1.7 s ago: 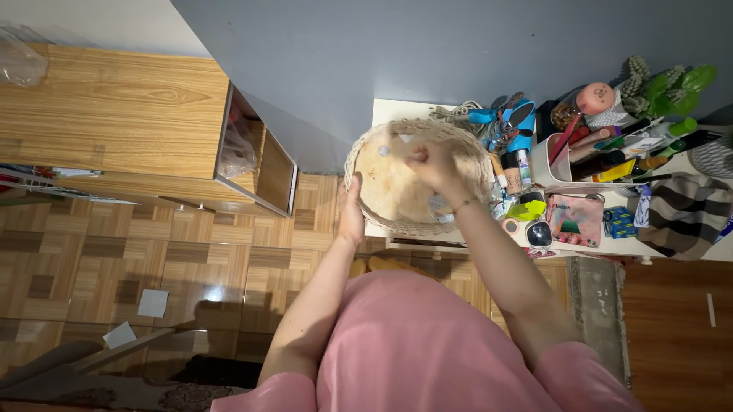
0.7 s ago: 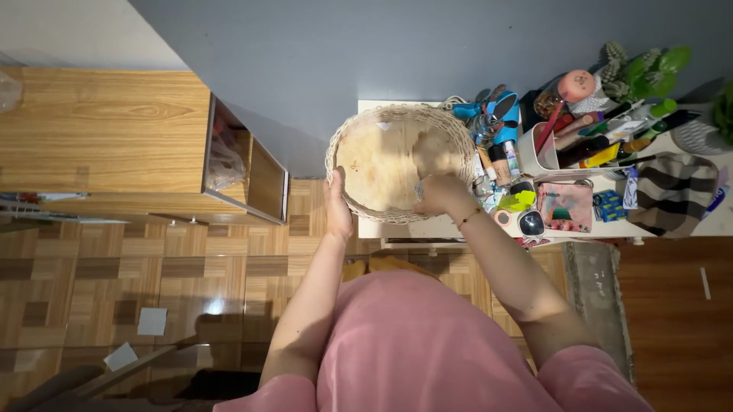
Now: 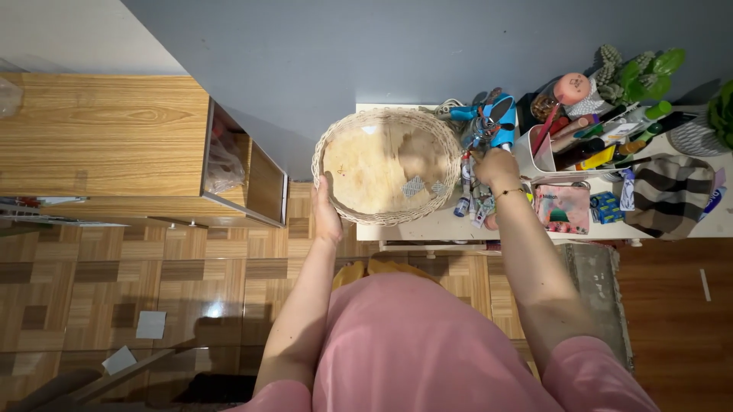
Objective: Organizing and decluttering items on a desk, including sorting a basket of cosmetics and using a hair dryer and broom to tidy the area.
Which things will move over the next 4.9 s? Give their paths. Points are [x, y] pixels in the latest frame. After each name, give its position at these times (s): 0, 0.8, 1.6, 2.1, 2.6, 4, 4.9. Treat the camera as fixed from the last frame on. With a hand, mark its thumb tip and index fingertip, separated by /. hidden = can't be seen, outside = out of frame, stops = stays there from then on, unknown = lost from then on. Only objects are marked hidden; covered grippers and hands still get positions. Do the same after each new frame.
oval woven basket: [386, 166] [392, 167] [394, 164] [385, 154] [414, 178] [561, 260] [596, 255]
plaid fabric pouch: [669, 196] [669, 196] [669, 196] [669, 196] [669, 196] [656, 184] [674, 185]
left hand: [321, 176]/[318, 179] [323, 177]/[324, 172] [327, 172]/[339, 161] [316, 166]/[332, 152] [357, 237]/[361, 207] [564, 356]/[528, 316] [612, 351]/[572, 316]
right hand: [476, 165]/[489, 162] [391, 174]/[397, 163] [361, 175]/[368, 173] [539, 146]/[539, 140] [623, 156]/[618, 154] [661, 188]/[645, 170] [677, 181]/[690, 160]

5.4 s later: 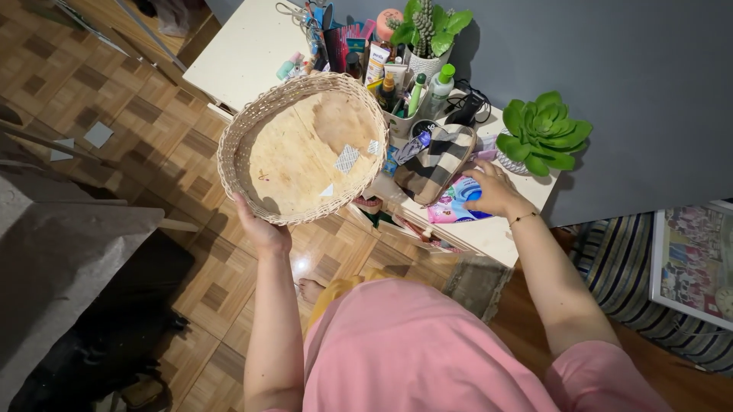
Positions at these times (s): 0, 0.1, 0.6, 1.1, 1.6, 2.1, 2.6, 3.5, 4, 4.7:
oval woven basket: [304, 148] [305, 146] [308, 148] [294, 156] [293, 165] [292, 169] [299, 165] [316, 175] [313, 174] [324, 178]
pink and blue wet wipes pack: [464, 199] [464, 197] [469, 198] [464, 197] [462, 197] [464, 198] [468, 197] [466, 200] [477, 198] [491, 200]
left hand: [234, 195]/[253, 173] [236, 195]/[256, 173] [241, 196]/[257, 175] [227, 207]/[245, 184] [224, 214]/[243, 191] [224, 215]/[240, 195] [231, 212]/[249, 192] [249, 210]/[263, 194] [245, 209]/[259, 193] [255, 204]/[267, 187]
right hand: [466, 207]/[465, 173] [456, 211]/[462, 181] [451, 199]/[455, 193] [488, 189]/[491, 182] [461, 195]/[462, 186] [470, 195]/[470, 191] [476, 188]/[479, 181] [466, 199]/[467, 191] [477, 191]/[483, 183] [512, 164]/[514, 161]

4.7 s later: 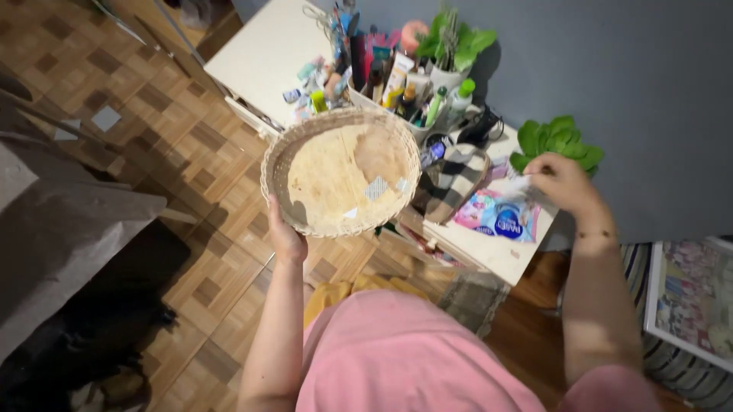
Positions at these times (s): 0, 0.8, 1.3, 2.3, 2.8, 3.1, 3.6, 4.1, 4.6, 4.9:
oval woven basket: [340, 173] [357, 158] [326, 170] [310, 148] [313, 143] [313, 150] [303, 141] [288, 141] [275, 138] [256, 136]
white wet wipe: [519, 187] [408, 119] [320, 127] [317, 122] [344, 110] [307, 178] [338, 130] [330, 98] [322, 169] [310, 142]
left hand: [270, 191]/[282, 176] [283, 184]/[289, 168] [246, 189]/[253, 173] [217, 166]/[235, 148] [219, 164]/[237, 147] [227, 168]/[238, 151] [221, 173]/[228, 154] [211, 169]/[220, 152] [200, 168]/[207, 151] [179, 173]/[189, 155]
right hand: [528, 178]/[531, 176] [411, 120]/[424, 104] [315, 130]/[318, 120] [323, 128]/[325, 118] [341, 134]/[339, 113] [312, 188]/[310, 176] [343, 144]/[343, 129] [339, 112]/[331, 103] [332, 171]/[330, 161] [314, 146]/[312, 139]

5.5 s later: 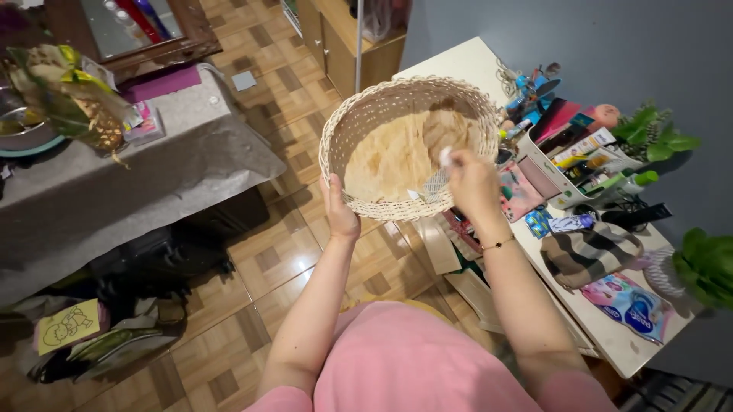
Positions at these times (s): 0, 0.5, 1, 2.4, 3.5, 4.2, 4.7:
oval woven basket: [409, 148] [409, 144] [392, 163] outside outside outside outside
white wet wipe: [447, 157] [430, 176] [368, 160] outside outside outside outside
left hand: [330, 173]/[333, 156] [334, 169]/[332, 154] [317, 190]/[315, 173] outside outside outside outside
right hand: [451, 166]/[451, 159] [438, 181]/[435, 173] [379, 169]/[371, 159] outside outside outside outside

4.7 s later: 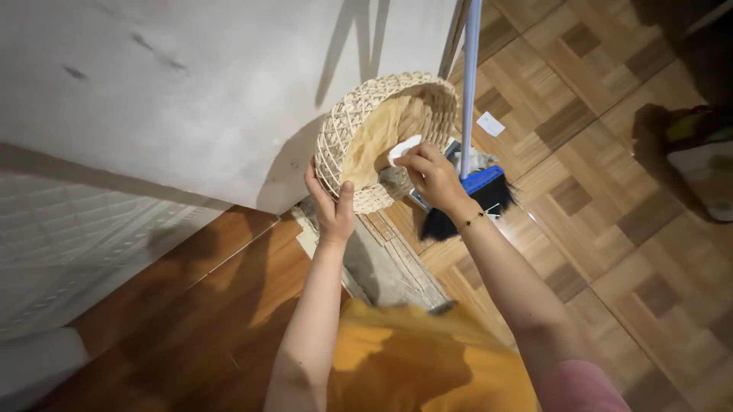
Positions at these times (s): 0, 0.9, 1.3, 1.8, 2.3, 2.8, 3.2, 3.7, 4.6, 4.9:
oval woven basket: [385, 141] [403, 189] [409, 186] [421, 180] [434, 178] [450, 172] [456, 170] [457, 175] [453, 172] [464, 178]
white wet wipe: [403, 149] [457, 173] [470, 163] [479, 155] [492, 157] hidden hidden hidden [491, 144] [500, 148]
blue broom with black bristles: [470, 192] [462, 197] [473, 203] [500, 196] [508, 195] stops
left hand: [348, 183]/[315, 157] [371, 222]/[344, 211] [381, 217]/[354, 205] [399, 210]/[370, 197] [420, 217]/[385, 190] [429, 218]/[399, 177] [435, 222]/[406, 180] [432, 226]/[404, 185] [428, 227]/[395, 185] [436, 233]/[404, 189]
right hand: [410, 168]/[397, 160] [462, 157]/[472, 126] [472, 145]/[478, 140] [483, 141]/[487, 144] [498, 160]/[516, 152] [416, 199]/[415, 186] [421, 196]/[421, 180] [481, 154]/[483, 147] [491, 154]/[490, 161] [474, 165]/[481, 160]

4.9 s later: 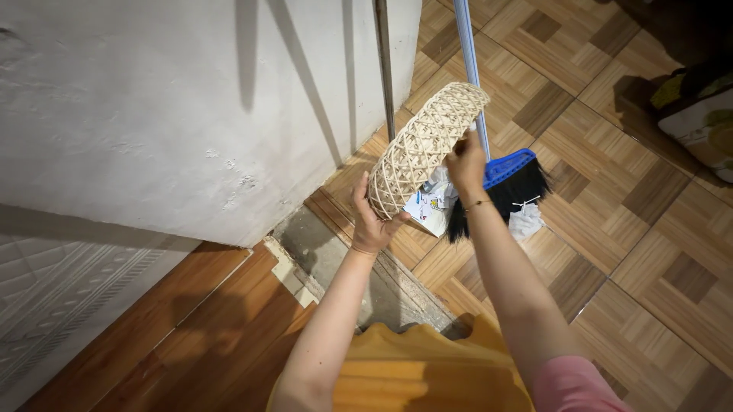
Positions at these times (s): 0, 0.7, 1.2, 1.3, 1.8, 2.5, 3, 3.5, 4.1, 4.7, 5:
oval woven basket: [426, 149] [411, 148] [396, 165] [394, 167] [406, 156] [376, 158] [527, 154] hidden hidden hidden hidden
white wet wipe: [470, 126] [425, 168] [457, 101] [449, 101] [408, 194] hidden hidden hidden hidden hidden hidden
left hand: [406, 218]/[363, 174] [402, 212]/[358, 176] [377, 198]/[344, 176] [372, 198]/[342, 178] [394, 200]/[354, 172] [364, 193]/[325, 180] [371, 167]/[409, 173] unknown
right hand: [446, 149]/[453, 143] [427, 179]/[424, 172] [435, 112]/[436, 103] [429, 116]/[425, 105] [404, 199]/[403, 198] [432, 183]/[442, 167] outside/[696, 129] unknown

